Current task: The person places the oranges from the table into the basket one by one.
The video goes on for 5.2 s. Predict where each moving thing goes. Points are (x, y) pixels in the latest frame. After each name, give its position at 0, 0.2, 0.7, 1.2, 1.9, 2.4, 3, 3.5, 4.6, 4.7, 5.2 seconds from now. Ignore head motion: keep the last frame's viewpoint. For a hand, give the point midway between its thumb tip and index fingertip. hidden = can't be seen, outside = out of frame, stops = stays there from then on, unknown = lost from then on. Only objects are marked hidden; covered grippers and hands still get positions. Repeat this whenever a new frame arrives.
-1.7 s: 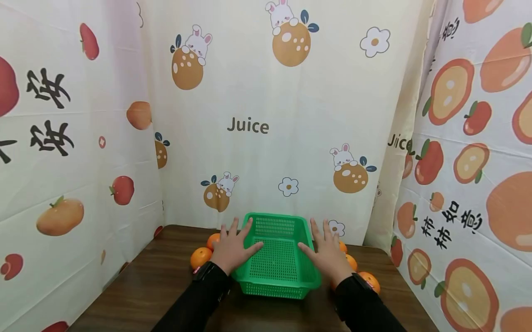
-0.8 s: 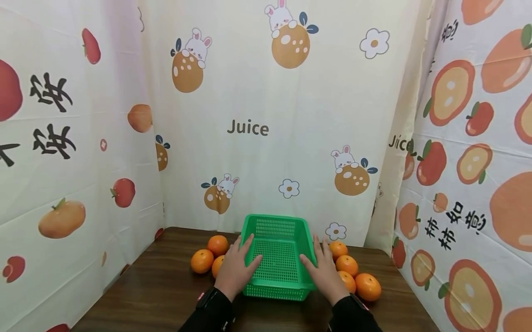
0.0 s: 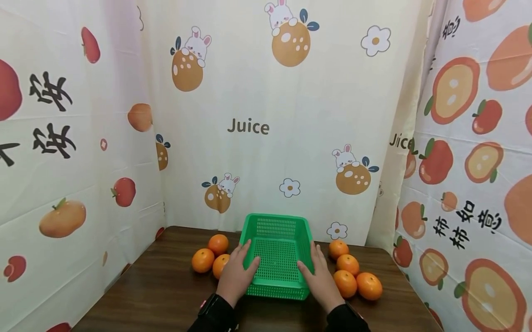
left hand: (255, 249) (255, 251) (254, 253) (252, 258) (255, 261) stops
right hand: (305, 252) (304, 254) (305, 259) (304, 264) (304, 265) (305, 265) (309, 263) (320, 257) (333, 271) (333, 273) (335, 282)

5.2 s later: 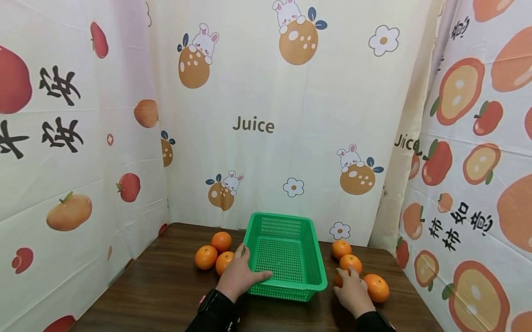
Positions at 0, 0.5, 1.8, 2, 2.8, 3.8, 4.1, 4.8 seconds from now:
small orange: (346, 283) (342, 284) (334, 295) (334, 294) (336, 291) (341, 286) (341, 282) (340, 277)
right hand: (337, 282) (333, 284) (326, 296) (326, 297) (329, 293) (333, 286) (333, 283) (332, 278)

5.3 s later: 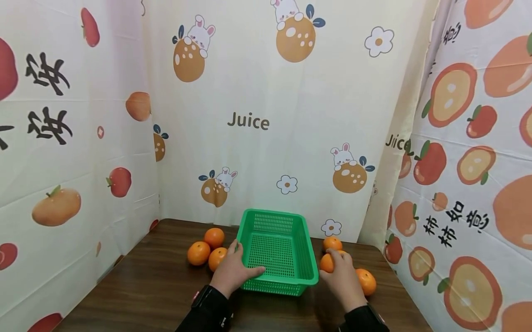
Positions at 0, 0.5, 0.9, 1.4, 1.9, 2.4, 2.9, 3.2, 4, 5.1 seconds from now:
small orange: (332, 264) (328, 261) (326, 259) (323, 258) (321, 256) (316, 255) (311, 255) (308, 255) (301, 257) (297, 259)
right hand: (325, 263) (323, 261) (321, 260) (317, 258) (313, 256) (309, 255) (305, 254) (300, 253) (291, 257) (287, 261)

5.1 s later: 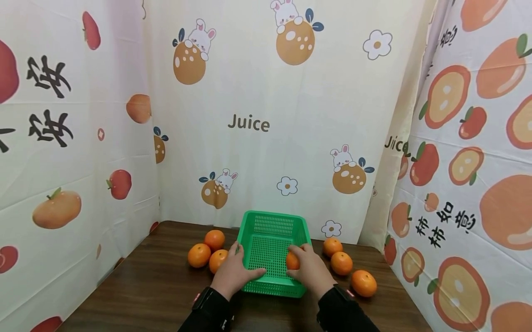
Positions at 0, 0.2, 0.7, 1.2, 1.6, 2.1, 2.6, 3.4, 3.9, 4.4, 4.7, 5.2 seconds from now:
small orange: (297, 261) (295, 261) (294, 262) (290, 265) (290, 266) (290, 268) (289, 270) stops
right hand: (286, 263) (285, 264) (285, 266) (282, 270) (281, 271) (279, 272) (279, 274) (279, 278) (279, 279) stops

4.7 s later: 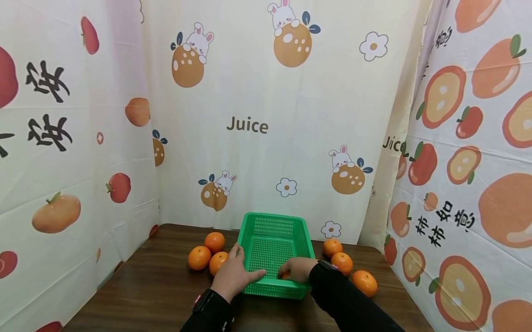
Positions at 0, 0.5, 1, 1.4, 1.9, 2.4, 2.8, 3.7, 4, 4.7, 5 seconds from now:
right hand: (282, 283) (284, 282) (283, 282) (280, 280) (280, 278) (282, 275) (286, 273) (303, 268) (307, 267) (316, 269) (318, 270)

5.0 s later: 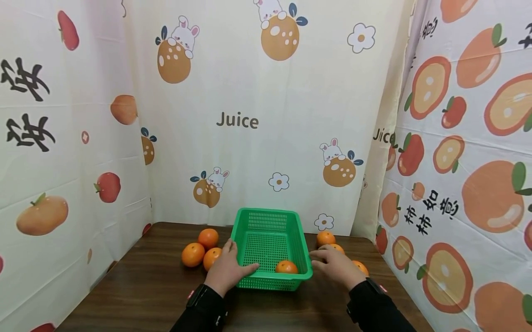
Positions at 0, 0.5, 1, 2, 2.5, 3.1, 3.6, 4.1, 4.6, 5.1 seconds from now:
right hand: (311, 262) (318, 265) (324, 270) (330, 271) (334, 268) (341, 270) (343, 271) (346, 270) (344, 272) (342, 279)

